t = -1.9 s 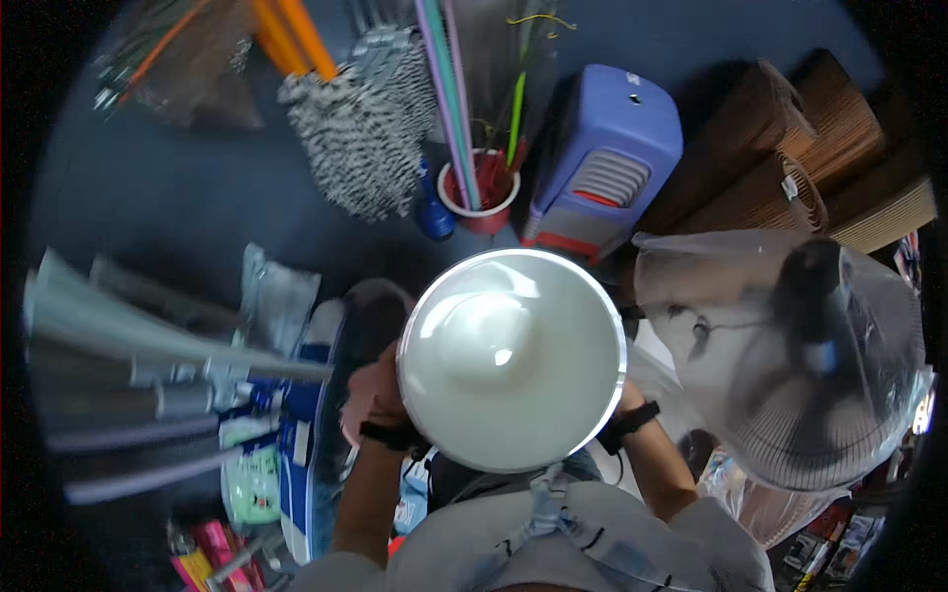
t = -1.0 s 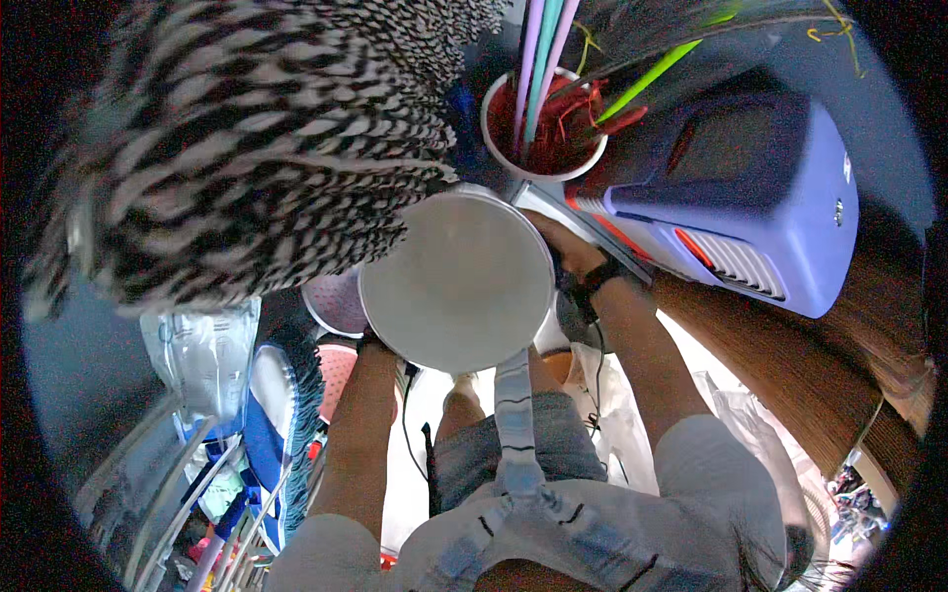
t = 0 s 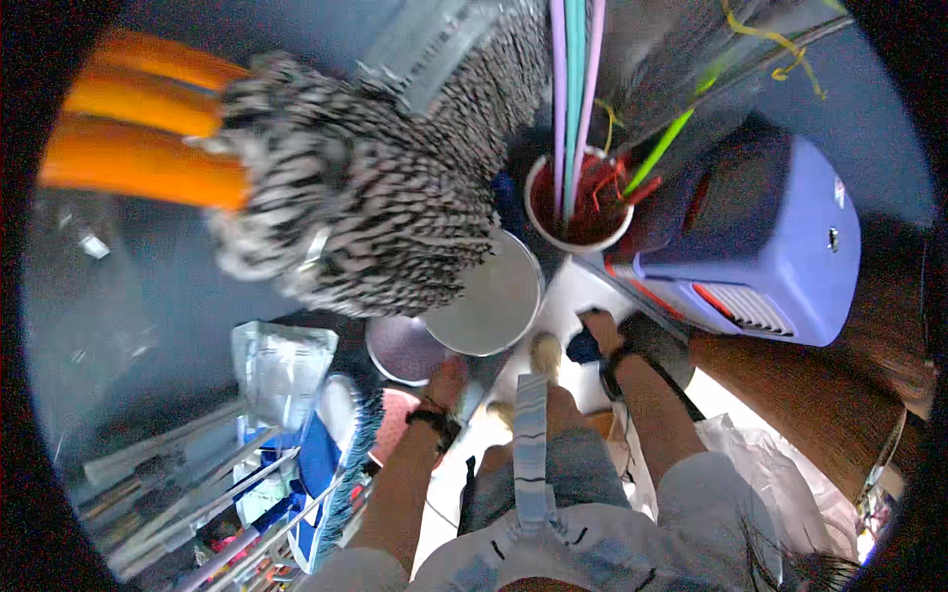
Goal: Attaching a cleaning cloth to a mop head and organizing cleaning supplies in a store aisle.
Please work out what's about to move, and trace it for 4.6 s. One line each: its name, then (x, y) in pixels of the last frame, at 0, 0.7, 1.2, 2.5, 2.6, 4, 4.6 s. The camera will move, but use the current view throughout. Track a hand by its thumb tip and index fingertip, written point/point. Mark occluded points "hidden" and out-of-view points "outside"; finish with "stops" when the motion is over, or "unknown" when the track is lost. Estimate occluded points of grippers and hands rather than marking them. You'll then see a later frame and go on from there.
dark blue cloth: (584, 346) (585, 418) hidden outside outside (423, 576) (392, 555)
left hand: (463, 372)/(458, 365) (429, 496)/(432, 479) outside outside outside outside/(402, 578) (400, 581)/(388, 553)
right hand: (576, 316)/(581, 322) (583, 378)/(580, 374) unknown

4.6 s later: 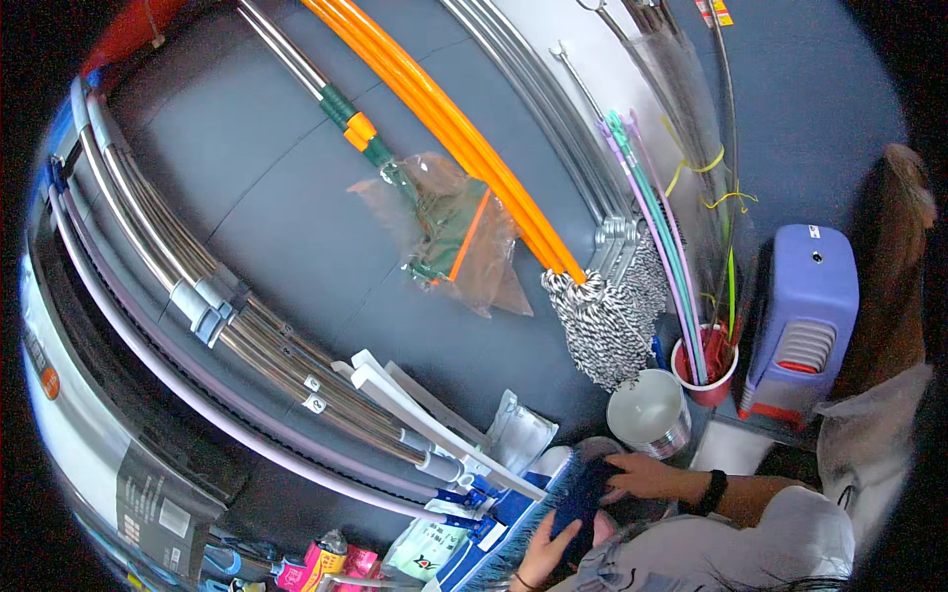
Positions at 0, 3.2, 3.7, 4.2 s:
left hand: (579, 526)/(575, 510) outside/(555, 589) outside/(562, 587) (573, 583)/(574, 576)

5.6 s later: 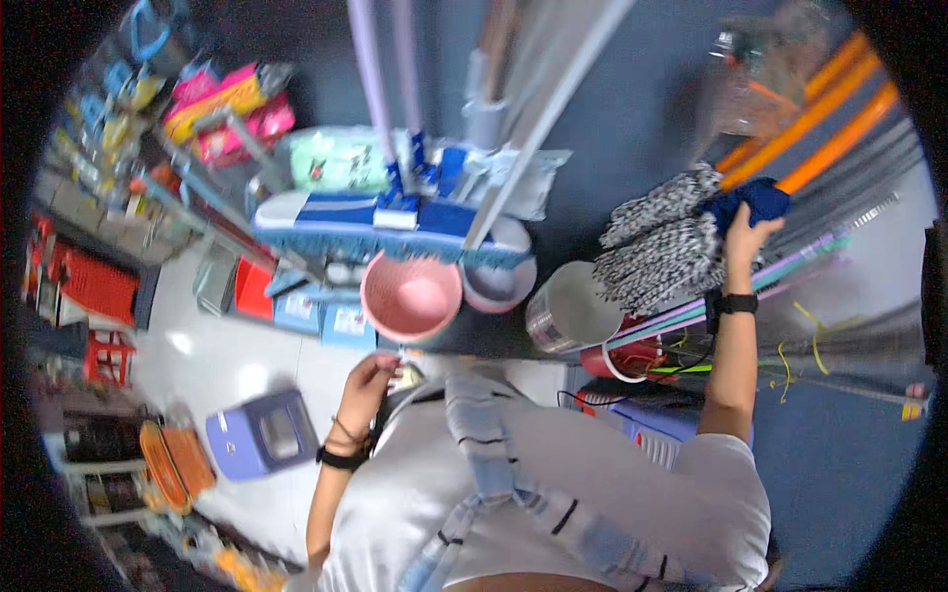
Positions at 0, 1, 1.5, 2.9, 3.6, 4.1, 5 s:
dark blue cloth: (748, 204) (677, 313) (449, 316) (214, 421) (214, 427) (195, 412) (196, 407)
light blue broom: (230, 244) (230, 244) (230, 244) (230, 244) (221, 224) (205, 252) (222, 391)
left hand: (390, 366)/(399, 363) (338, 387)/(345, 382) (310, 385)/(318, 381) (201, 418)/(207, 410) (197, 427)/(205, 416) (180, 410)/(189, 397) (187, 398)/(197, 389)
right hand: (744, 199)/(779, 210) (736, 268)/(717, 257) (488, 318)/(438, 301) (236, 226)/(244, 208) (238, 213)/(259, 174) (224, 244)/(234, 208) (238, 379)/(230, 374)

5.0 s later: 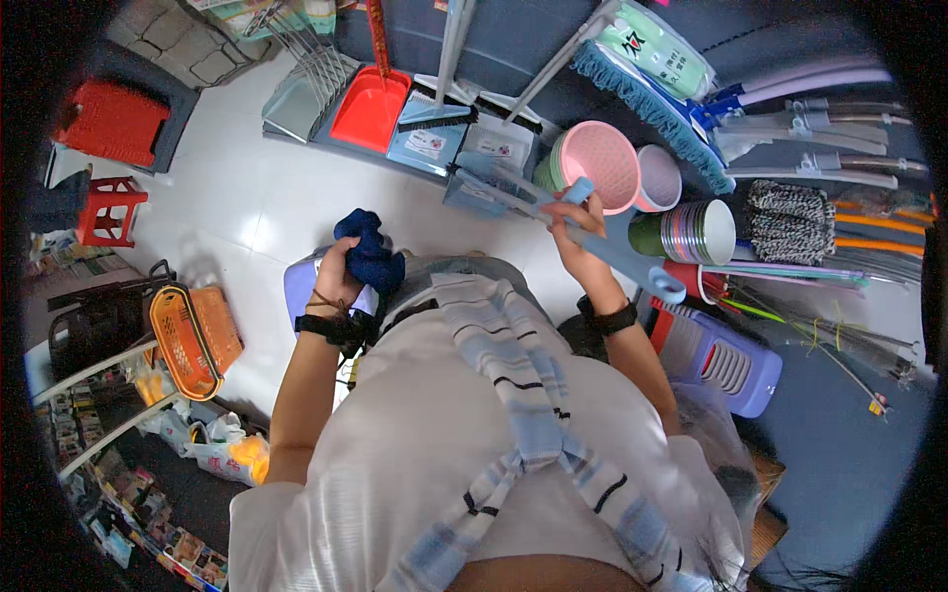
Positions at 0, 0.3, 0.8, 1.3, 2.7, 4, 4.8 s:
dark blue cloth: (370, 253) (356, 259) (367, 281) (412, 254) (521, 199) (507, 179) (504, 180)
light blue broom: (570, 229) (573, 219) (532, 253) (572, 216) (539, 225) (518, 247) (525, 247)
light blue long-handled dustpan: (481, 188) (483, 175) (488, 156) (492, 156) (490, 145) (464, 138) (463, 140)
left hand: (358, 239)/(374, 225) (341, 244)/(351, 235) (347, 265)/(357, 256) (400, 235)/(410, 240) (554, 194)/(554, 179) (521, 153)/(519, 142) (513, 150)/(509, 142)
right hand: (560, 217)/(551, 208) (575, 214)/(561, 200) (547, 295)/(558, 265) (567, 219)/(566, 203) (567, 228)/(556, 232) (534, 291)/(537, 279) (536, 296)/(539, 277)

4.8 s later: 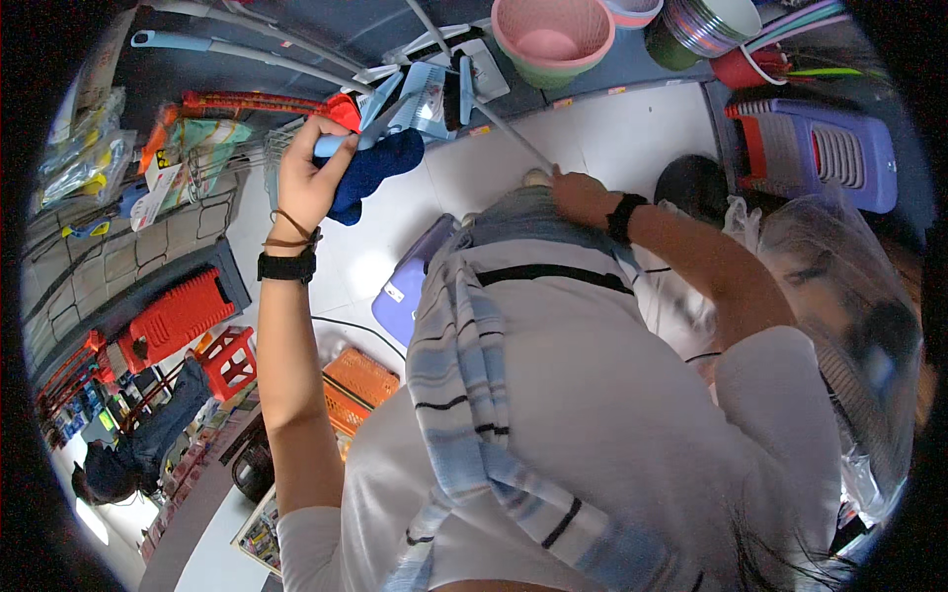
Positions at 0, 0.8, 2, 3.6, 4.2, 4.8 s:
dark blue cloth: (373, 167) (380, 164) (371, 179) (351, 175) (319, 139) (353, 126)
light blue broom: (533, 154) (566, 167) (588, 188) (351, 121) (346, 94) (388, 87)
light blue long-handled dustpan: (422, 101) (429, 103) (428, 107) (416, 131) (435, 148) (464, 158)
left hand: (352, 140)/(343, 138) (356, 134)/(346, 131) (324, 142)/(326, 138) (327, 121)/(324, 116) (286, 74)/(297, 69) (323, 48)/(355, 59)
right hand: (562, 202)/(554, 180) (602, 211)/(596, 183) (617, 223)/(609, 203) (325, 132)/(338, 118) (334, 103)/(344, 88) (368, 96)/(381, 78)

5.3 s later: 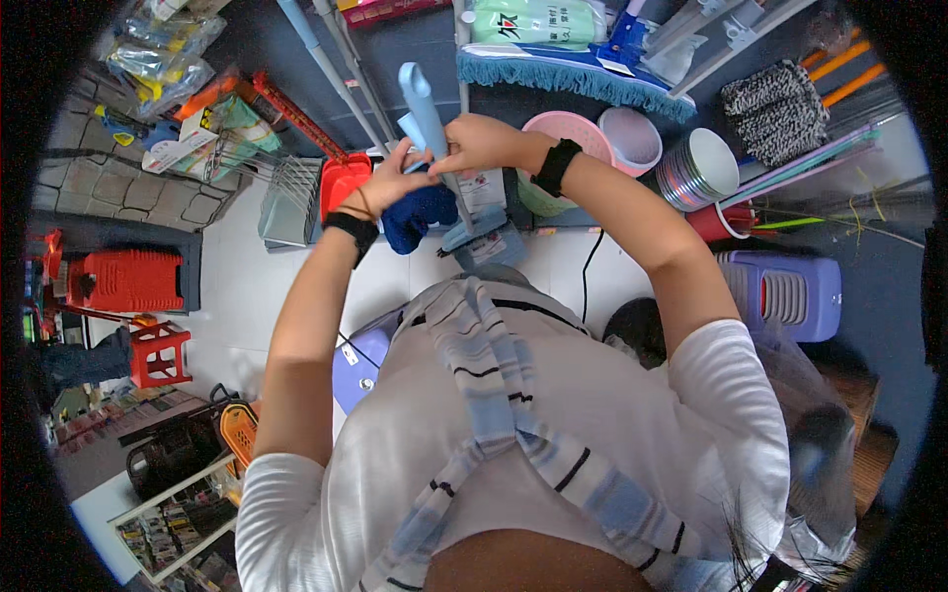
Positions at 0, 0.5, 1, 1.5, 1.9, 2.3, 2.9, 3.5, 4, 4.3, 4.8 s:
dark blue cloth: (418, 215) (436, 224) (441, 226) (448, 198) (381, 296) (374, 381) (392, 400) (404, 419) stops
light blue broom: (447, 175) (444, 185) (450, 191) (458, 187) (474, 174) (476, 168) (449, 133) (446, 133) (446, 125) (451, 128) (459, 114)
light blue long-handled dustpan: (487, 244) (479, 249) (479, 253) (474, 253) (467, 259) (448, 258) (426, 215) (434, 224) (436, 224) (439, 232) (443, 215)
left hand: (432, 176)/(430, 144) (449, 207)/(439, 174) (453, 214)/(446, 181) (452, 214)/(450, 175) (382, 281)/(372, 260) (358, 368)/(348, 362) (380, 388)/(372, 385) (392, 407)/(387, 405) (395, 414)/(391, 412) stops
right hand: (436, 174)/(440, 161) (427, 191)/(440, 175) (437, 197)/(447, 178) (445, 186)/(454, 167) (468, 163)/(467, 133) (474, 162)/(466, 142) (454, 111)/(451, 89) (443, 107)/(453, 94) (439, 94)/(452, 80) (446, 106)/(454, 91) (457, 85)/(468, 74)

